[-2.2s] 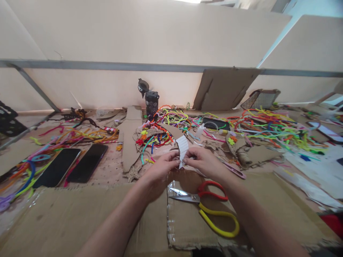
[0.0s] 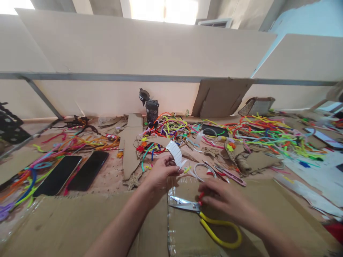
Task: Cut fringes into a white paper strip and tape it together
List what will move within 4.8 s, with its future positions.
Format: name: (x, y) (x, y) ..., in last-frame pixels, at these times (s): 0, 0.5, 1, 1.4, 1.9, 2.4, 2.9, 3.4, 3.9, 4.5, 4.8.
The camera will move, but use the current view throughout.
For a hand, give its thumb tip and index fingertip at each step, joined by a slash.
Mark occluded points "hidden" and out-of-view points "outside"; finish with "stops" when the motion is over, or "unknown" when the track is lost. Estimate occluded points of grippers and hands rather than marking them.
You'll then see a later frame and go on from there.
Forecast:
scissors with red and yellow handles: (203, 211) (204, 211) (215, 194) (202, 194) (198, 193) (201, 192) (208, 198) (206, 213) (203, 217) (198, 214) (198, 214)
curved cardboard piece with white fringed paper: (171, 148) (169, 149) (166, 150) (165, 153) (164, 154) (163, 153) (168, 149) (172, 151) (176, 152) (173, 150) (170, 150)
short strip of white tape: hidden hidden hidden hidden hidden hidden hidden (184, 184) (186, 192) (183, 188) (179, 190)
left hand: (185, 170)/(183, 162) (183, 168)/(178, 163) (183, 166)/(176, 163) (185, 168)/(178, 164) (184, 169)/(178, 164) (181, 165)/(175, 163) (181, 167)/(179, 161) (186, 170)/(179, 164) (189, 172)/(183, 167) (188, 170)/(182, 164) (183, 167)/(180, 162)
right hand: (204, 197)/(200, 196) (225, 228)/(205, 206) (216, 209)/(208, 187) (201, 207)/(197, 185) (197, 201)/(195, 184) (196, 203)/(196, 185) (208, 216)/(199, 189) (210, 239)/(193, 201) (212, 234)/(192, 206) (198, 195)/(191, 192) (182, 191)/(178, 191)

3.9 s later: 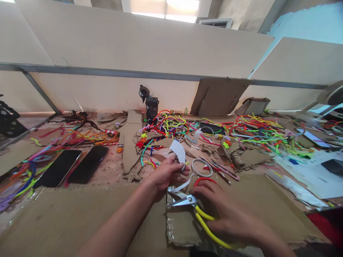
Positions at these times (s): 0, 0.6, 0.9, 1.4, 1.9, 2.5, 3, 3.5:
curved cardboard piece with white fringed paper: (175, 147) (172, 145) (169, 145) (168, 143) (178, 143) (179, 143) (179, 145) hidden
short strip of white tape: (184, 184) (181, 180) (177, 182) (174, 182) (206, 167) (196, 166) (199, 167) (193, 164)
left hand: (187, 165)/(182, 161) (186, 163)/(181, 159) (181, 161)/(178, 156) (179, 159)/(177, 155) (180, 159)/(177, 160) stops
right hand: (207, 222)/(189, 197) (195, 187)/(188, 184) (180, 183)/(176, 184) (175, 183)/(176, 184) (200, 157)/(199, 158) (196, 159)/(191, 156) (188, 165)/(190, 158) (189, 164)/(187, 163)

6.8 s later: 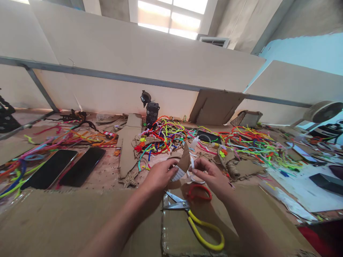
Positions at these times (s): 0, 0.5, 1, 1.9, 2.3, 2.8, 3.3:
short strip of white tape: (192, 163) (181, 170) (180, 172) hidden hidden hidden hidden
left hand: (177, 168)/(181, 167) (176, 173)/(179, 173) (176, 175)/(179, 175) (177, 175)/(180, 172) (177, 175)/(181, 171) (179, 174)/(183, 170) (180, 171)/(182, 170)
right hand: (191, 170)/(194, 170) (184, 174)/(186, 178) (184, 172)/(186, 177) (185, 169)/(186, 173) (185, 169)/(186, 172) stops

